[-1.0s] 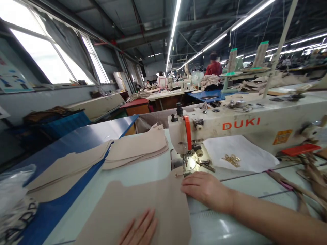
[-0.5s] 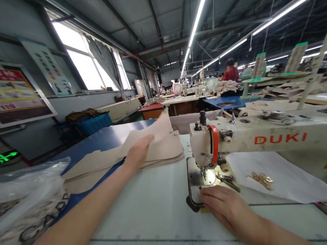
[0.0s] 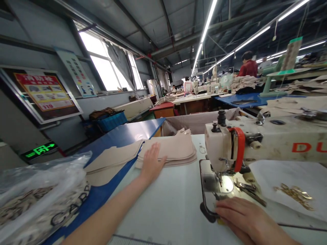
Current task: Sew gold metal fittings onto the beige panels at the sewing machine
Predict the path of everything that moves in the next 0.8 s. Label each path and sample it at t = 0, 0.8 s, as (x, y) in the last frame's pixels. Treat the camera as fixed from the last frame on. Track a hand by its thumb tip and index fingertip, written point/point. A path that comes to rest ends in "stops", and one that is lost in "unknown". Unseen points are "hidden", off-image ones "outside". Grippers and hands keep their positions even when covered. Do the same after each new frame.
beige fabric panel: (113, 157) (106, 156)
left hand: (162, 154)/(157, 143) (114, 157)/(117, 161)

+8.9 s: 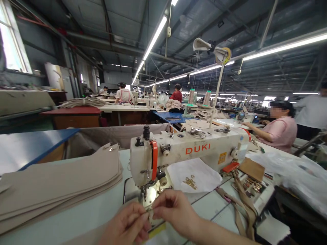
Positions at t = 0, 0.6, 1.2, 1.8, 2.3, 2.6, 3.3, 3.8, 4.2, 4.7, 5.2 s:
beige fabric panel: (82, 240) (82, 240) (82, 240) (82, 240) (82, 240) (82, 240) outside outside outside outside outside
gold metal fitting with beige loop: (150, 212) (147, 211) (146, 222) (145, 215) (146, 215) (146, 215) (139, 226) (135, 223) (138, 222) (134, 222) (138, 223)
left hand: (151, 214)/(147, 222) (148, 213)/(144, 212) (142, 230)/(141, 229) (145, 221)/(139, 224) (145, 219)/(140, 219) (145, 219)/(140, 220) outside/(130, 215) (130, 230)/(134, 233) (132, 229)/(136, 237) (130, 231)/(135, 237) (130, 228)/(136, 232)
right hand: (150, 218)/(152, 212) (146, 214)/(149, 211) (144, 240)/(148, 224) (150, 216)/(150, 222) (149, 216)/(153, 214) (150, 215)/(149, 217) (146, 225)/(144, 229) (138, 225)/(139, 232) (140, 224)/(139, 232) (139, 224)/(138, 234) (145, 226)/(141, 232)

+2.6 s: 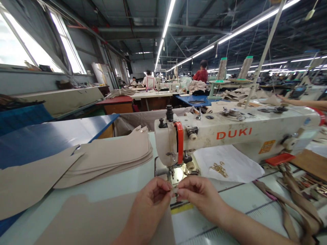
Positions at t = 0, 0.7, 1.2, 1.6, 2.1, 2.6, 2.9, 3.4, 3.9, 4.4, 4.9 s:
beige fabric panel: (101, 222) outside outside outside outside outside outside outside outside (110, 232) (114, 227)
gold metal fitting with beige loop: (174, 191) (168, 197) (164, 194) (167, 194) (164, 192) (167, 194) stops
left hand: (172, 194)/(168, 194) (157, 210)/(160, 186) (160, 199)/(164, 202) (162, 199)/(166, 205) (160, 199)/(165, 205) (160, 197)/(166, 202) (162, 197)/(166, 201) (163, 196)/(166, 202) (164, 196)/(166, 202) (164, 195)/(167, 199) (166, 195)/(169, 200)
right hand: (177, 192)/(177, 193) (174, 198)/(172, 201) (167, 195)/(168, 201) (168, 195)/(168, 202) (168, 194)/(168, 202) (173, 198)/(170, 202) (173, 198)/(171, 202) (177, 206)/(173, 205) (170, 222)/(174, 217) (170, 228)/(175, 227) (169, 227)/(175, 226)

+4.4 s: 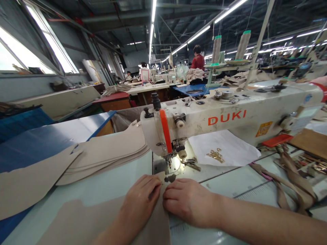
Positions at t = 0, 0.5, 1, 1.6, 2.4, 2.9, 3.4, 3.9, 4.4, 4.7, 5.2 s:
beige fabric panel: (100, 223) (102, 220) (104, 219) (99, 224) (96, 242) (98, 237) (117, 202) (122, 199) (121, 195) (121, 199) (119, 205)
gold metal fitting with beige loop: (164, 183) (164, 183) (164, 183) (163, 183) (161, 183) (162, 183) (168, 167) (169, 165) (169, 164) (170, 164) (169, 168)
left hand: (159, 184)/(163, 188) (161, 184)/(165, 188) (160, 185)/(164, 188) (160, 184)/(164, 189) (156, 189)/(163, 188) (160, 190)/(166, 189) (166, 171)/(172, 171) (168, 168)/(172, 169) (167, 167)/(172, 167) (166, 167)/(171, 167) (165, 174)/(171, 168)
right hand: (166, 213)/(172, 212) (165, 212)/(172, 211) (166, 212)/(171, 212) (165, 205)/(168, 204) (166, 201)/(165, 200) (166, 201)/(168, 199) (173, 182)/(173, 179) (173, 178)/(172, 176) (174, 177)/(173, 176) (173, 178)/(173, 176) (174, 187)/(176, 185)

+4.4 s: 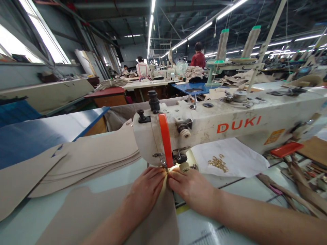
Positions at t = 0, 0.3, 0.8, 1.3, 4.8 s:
beige fabric panel: (107, 215) (107, 222) (102, 233) (106, 218) (39, 178)
beige fabric panel: (20, 182) (20, 182) (20, 182) (20, 182) outside
gold metal fitting with beige loop: (167, 173) (168, 174) (166, 180) (167, 177) (101, 131)
left hand: (165, 178)/(170, 177) (164, 178)/(170, 176) (162, 186)/(169, 177) (164, 186)/(169, 177) outside
right hand: (172, 189)/(171, 188) (172, 190)/(172, 188) (172, 201)/(174, 199) (170, 199)/(174, 197) (159, 233)/(150, 236)

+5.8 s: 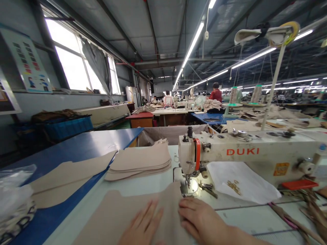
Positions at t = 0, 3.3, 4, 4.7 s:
beige fabric panel: (133, 216) (148, 219) (145, 201) (145, 201)
small beige strip: hidden (141, 201) (185, 195) (186, 195)
left hand: (159, 242)/(163, 209) (152, 202)/(147, 198) (185, 192)/(185, 198) (188, 196)/(184, 205)
right hand: (183, 223)/(178, 219) (180, 217)/(172, 209) (185, 194)/(184, 197) (239, 181)/(236, 184)

